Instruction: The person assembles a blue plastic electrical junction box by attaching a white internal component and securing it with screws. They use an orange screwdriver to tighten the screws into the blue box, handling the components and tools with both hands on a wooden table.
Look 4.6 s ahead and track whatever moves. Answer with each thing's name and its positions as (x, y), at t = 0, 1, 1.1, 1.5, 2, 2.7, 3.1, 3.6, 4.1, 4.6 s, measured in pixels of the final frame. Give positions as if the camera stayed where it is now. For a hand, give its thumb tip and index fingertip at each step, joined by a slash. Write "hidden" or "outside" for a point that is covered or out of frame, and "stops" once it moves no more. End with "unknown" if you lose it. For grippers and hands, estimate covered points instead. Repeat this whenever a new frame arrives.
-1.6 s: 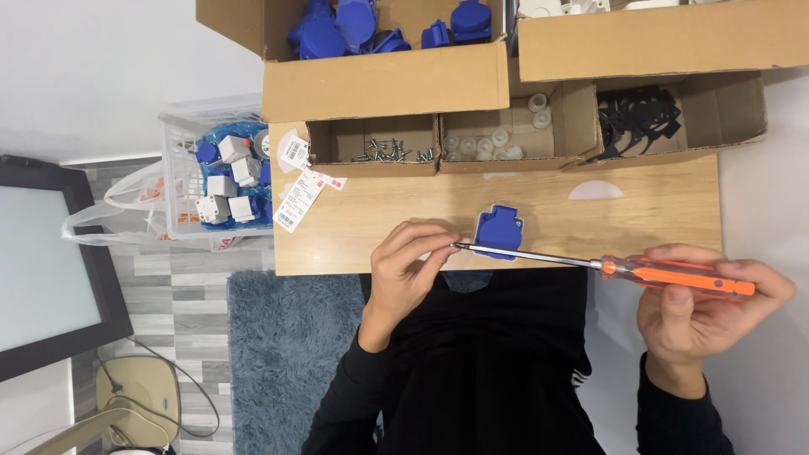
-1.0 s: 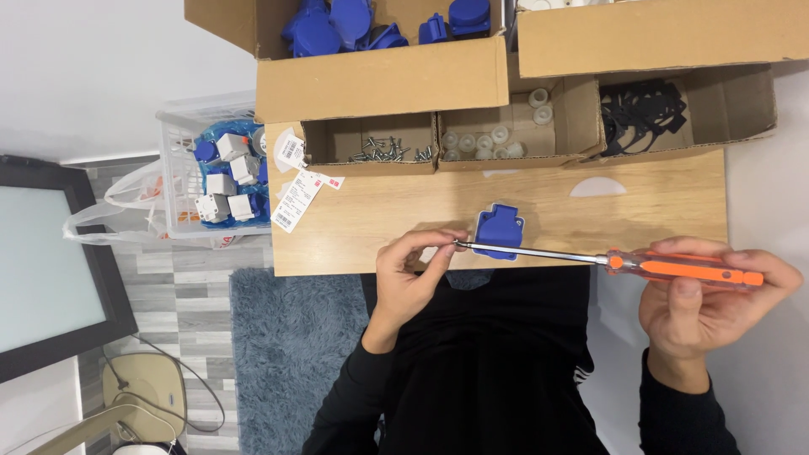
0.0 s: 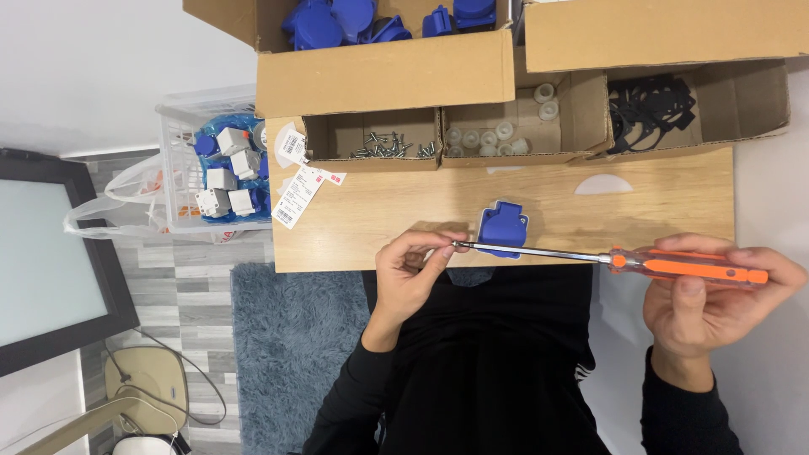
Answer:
orange-handled screwdriver: (617, 260) (694, 254) (700, 243) (694, 238) (638, 250) (622, 254) (628, 261) (620, 265) stops
blue-lidded white junction box: (502, 229) (503, 231) (505, 230) (500, 236) (501, 244) stops
small silver screw: (455, 244) (548, 273) (551, 257) (546, 242) (538, 247) (538, 246) (542, 246) (537, 246) stops
left hand: (450, 248)/(452, 244) (501, 259)/(522, 235) (496, 258)/(524, 235) (491, 265)/(520, 231) (512, 276)/(519, 232) stops
right hand: (692, 273)/(740, 260) (770, 250)/(750, 224) (774, 241)/(753, 204) (763, 248)/(742, 203) (704, 248)/(635, 224) (561, 247)/(667, 245) (644, 304)/(638, 236) (672, 275)/(614, 257) (635, 287)/(622, 250) (657, 262)/(638, 260)

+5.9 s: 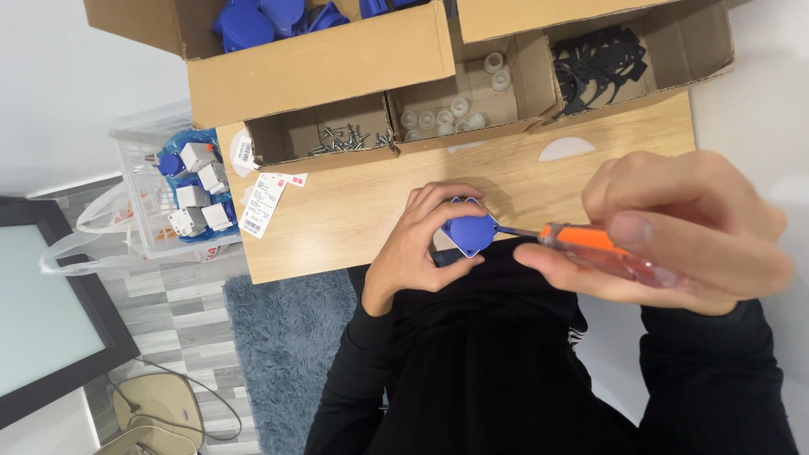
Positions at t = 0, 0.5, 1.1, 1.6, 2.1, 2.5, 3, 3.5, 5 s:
orange-handled screwdriver: (571, 240) (581, 229) (577, 239) (579, 261) (575, 240) (563, 246) (568, 250) (564, 250) (554, 230)
right hand: (528, 250)/(661, 248) (617, 231)/(558, 203) (535, 242)/(638, 234) (620, 268)/(584, 261) (537, 256)/(599, 206) (511, 263)/(584, 225) (570, 272)/(597, 241) (508, 273)/(580, 239) (518, 256)/(560, 230)

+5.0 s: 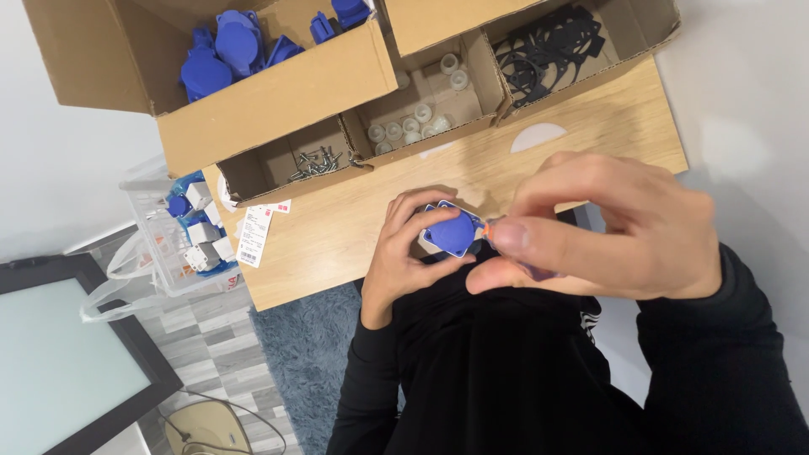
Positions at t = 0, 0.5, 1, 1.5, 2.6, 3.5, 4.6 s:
orange-handled screwdriver: (493, 233) (495, 206) (545, 188) (419, 152) (461, 178) (543, 287) (637, 251)
blue-lidded white junction box: (450, 231) (440, 217) (458, 221) (460, 208) stops
small silver screw: hidden hidden hidden hidden (304, 176) (407, 319) (404, 308)
left hand: (477, 259)/(458, 212) (471, 231)/(437, 196) (452, 236)/(434, 202) (436, 220)/(418, 192) (350, 259)/(329, 229) (412, 317)/(410, 307) (403, 312)/(399, 310)
right hand: (469, 261)/(490, 235) (470, 250)/(528, 224) (644, 203)/(618, 162) (459, 183)/(433, 130) (520, 189)/(570, 165) (612, 289)/(630, 268) (719, 265)/(730, 258)

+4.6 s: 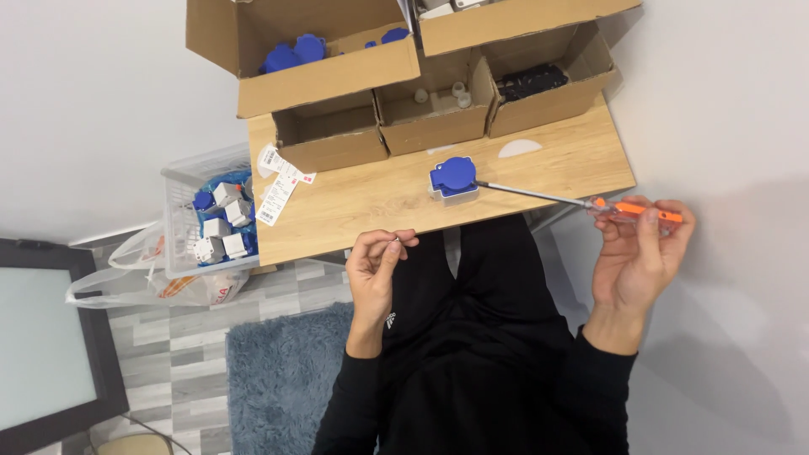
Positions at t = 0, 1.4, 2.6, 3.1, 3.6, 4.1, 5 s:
orange-handled screwdriver: (590, 205) (548, 227) (601, 146) (547, 99) (512, 102) stops
small silver screw: (398, 239) (430, 233) (481, 203) (467, 169) stops
left hand: (397, 244)/(394, 240) (429, 237)/(427, 233) (463, 192)/(452, 149) (460, 204)/(461, 155) (468, 207)/(462, 157) stops
right hand: (650, 208)/(659, 206) (601, 218)/(615, 208) (669, 110)/(716, 54) (582, 58)/outside (525, 88)/outside (491, 85)/(529, 9) (513, 106)/(524, 13)

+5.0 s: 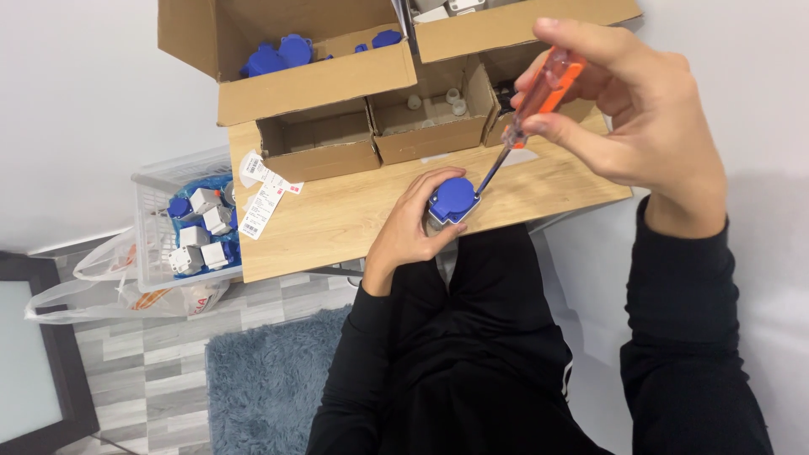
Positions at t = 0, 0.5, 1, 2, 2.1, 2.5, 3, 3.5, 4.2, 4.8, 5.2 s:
orange-handled screwdriver: (522, 126) (523, 130) (519, 128) (511, 124) (511, 121) (509, 129) (512, 132) (511, 135) (515, 138) (517, 133) (511, 141)
right hand: (522, 127)/(539, 32) (490, 117)/(534, 46) (502, 140)/(531, 51) (490, 119)/(511, 40) (487, 113)/(514, 45) (491, 126)/(512, 54) (493, 143)/(512, 60) (489, 139)/(506, 55) (483, 120)/(519, 67) (503, 140)/(515, 58) (483, 104)/(520, 65)

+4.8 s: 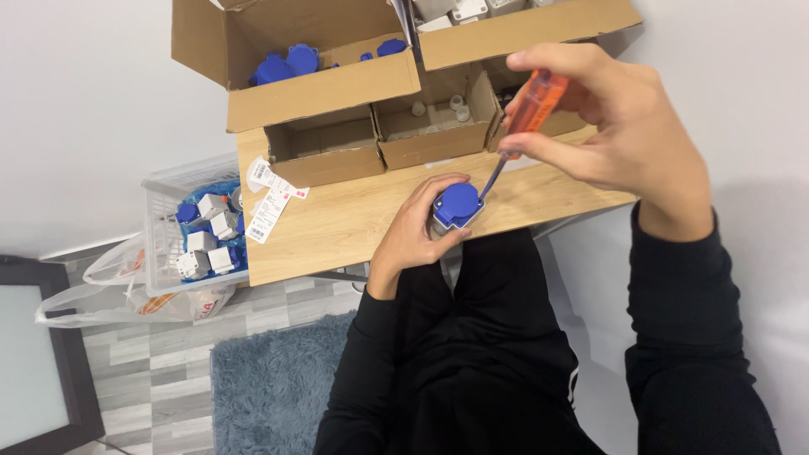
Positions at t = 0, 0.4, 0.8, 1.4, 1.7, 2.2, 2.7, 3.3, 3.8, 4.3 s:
orange-handled screwdriver: (516, 136) (510, 145) (570, 138) (597, 108) (520, 41) (387, 66) (350, 69) (366, 66) (381, 59) (377, 52)
left hand: (472, 231)/(466, 181) (472, 232)/(466, 183) (477, 233)/(461, 183) (524, 272)/(515, 249) (504, 411)/(516, 415) (485, 387)/(514, 381) (478, 381)/(503, 369) (464, 364)/(464, 356) (474, 350)/(477, 347) (477, 343)/(477, 341)
right hand: (502, 143)/(512, 65) (482, 109)/(517, 70) (580, 69)/(654, 34) (631, 61)/outside (540, 17)/outside (397, 81)/(393, 54) (354, 86)/(356, 59) (370, 85)/(371, 55) (390, 70)/(387, 49) (385, 64)/(386, 54)

